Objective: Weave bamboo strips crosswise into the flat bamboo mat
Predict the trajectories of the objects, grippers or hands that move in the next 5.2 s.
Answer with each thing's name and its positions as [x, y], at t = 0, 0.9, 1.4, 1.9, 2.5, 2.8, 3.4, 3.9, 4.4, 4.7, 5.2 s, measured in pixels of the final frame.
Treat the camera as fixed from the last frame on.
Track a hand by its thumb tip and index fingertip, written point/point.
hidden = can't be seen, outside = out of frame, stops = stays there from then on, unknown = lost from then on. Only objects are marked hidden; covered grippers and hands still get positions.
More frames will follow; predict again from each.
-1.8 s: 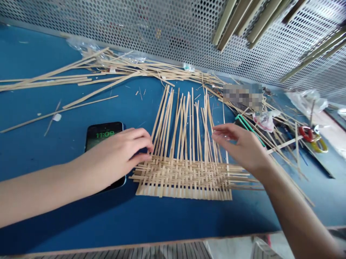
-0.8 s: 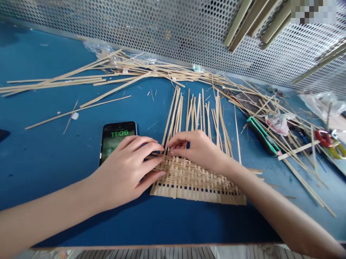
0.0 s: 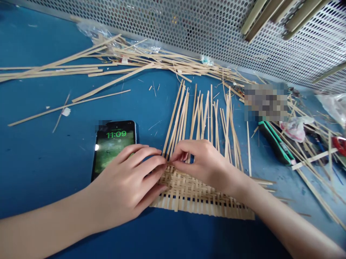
left hand: [166, 180]/[165, 174] [171, 177]/[172, 168] [168, 172]/[173, 166] [163, 171]/[173, 165] [168, 172]/[172, 168] [170, 176]/[169, 163] [168, 173]/[169, 165] [170, 175]/[170, 171] [167, 174]/[169, 174] [165, 172]/[171, 170] [159, 167]/[163, 166]
right hand: [176, 160]/[173, 166] [175, 167]/[170, 157] [179, 170]/[166, 160] [180, 171]/[167, 164] [181, 170]/[169, 162] [180, 172]/[170, 151] [178, 171]/[169, 151] [181, 171]/[169, 160] [180, 171]/[171, 159] [179, 172]/[169, 165] [213, 158]/[210, 140]

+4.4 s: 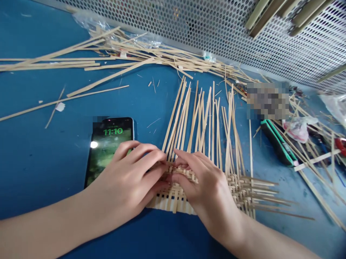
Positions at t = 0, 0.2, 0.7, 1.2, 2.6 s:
left hand: [165, 174]/[168, 174] [164, 172]/[170, 169] [157, 166]/[162, 166] [172, 196]/[180, 169] [169, 186]/[171, 172]
right hand: [179, 171]/[170, 158] [178, 171]/[168, 164] [215, 158]/[212, 139] [290, 140]/[259, 134] [194, 182]/[192, 160]

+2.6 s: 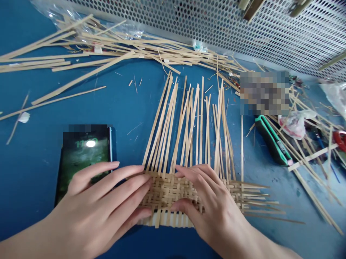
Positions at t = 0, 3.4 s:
left hand: [147, 205]/[153, 185] [133, 219]/[143, 206]
right hand: [177, 195]/[174, 172] [191, 209]/[194, 158]

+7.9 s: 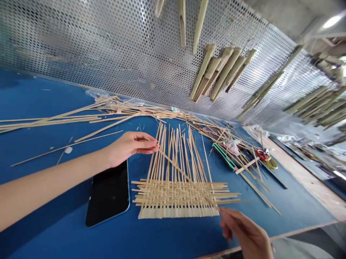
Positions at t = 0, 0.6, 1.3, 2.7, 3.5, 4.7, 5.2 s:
long thin bamboo strip: [188, 178] [191, 175] [220, 187] hidden [67, 172] [108, 108] [106, 110]
left hand: [157, 145]/[157, 144] [154, 156]/[156, 152] [144, 162]/[144, 148] [89, 163]/[94, 153] [61, 199]/[70, 205] [79, 185]/[85, 192] [75, 187]/[83, 195]

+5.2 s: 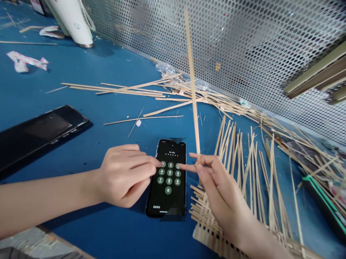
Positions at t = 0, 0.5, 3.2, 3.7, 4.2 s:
long thin bamboo strip: [192, 85] [232, 79] hidden [293, 168] [282, 157]
left hand: [146, 169]/[151, 181] [156, 155]/[163, 153] [155, 149]/[162, 142] [157, 143]/[166, 137] unknown
right hand: [198, 166]/[191, 168] [211, 158]/[206, 162] unknown

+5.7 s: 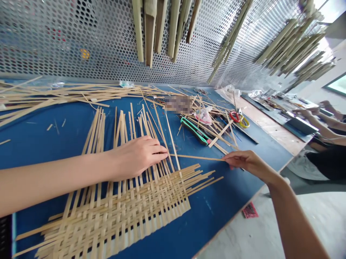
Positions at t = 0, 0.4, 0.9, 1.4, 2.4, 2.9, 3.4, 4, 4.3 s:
long thin bamboo strip: [196, 158] [195, 159] [186, 160] [187, 159] [185, 160] stops
left hand: [157, 158]/[168, 158] [160, 157]/[170, 159] [166, 159]/[169, 163] [165, 159]/[169, 162] [162, 157]/[166, 166] [164, 159]/[169, 163] [166, 160]/[167, 163] [164, 160]/[167, 162] [162, 159]/[168, 166]
right hand: [225, 161]/[221, 162] [224, 161]/[224, 164] [195, 163]/[195, 164] [204, 159]/[203, 159] [203, 160]/[204, 160] [204, 162]/[205, 161] stops

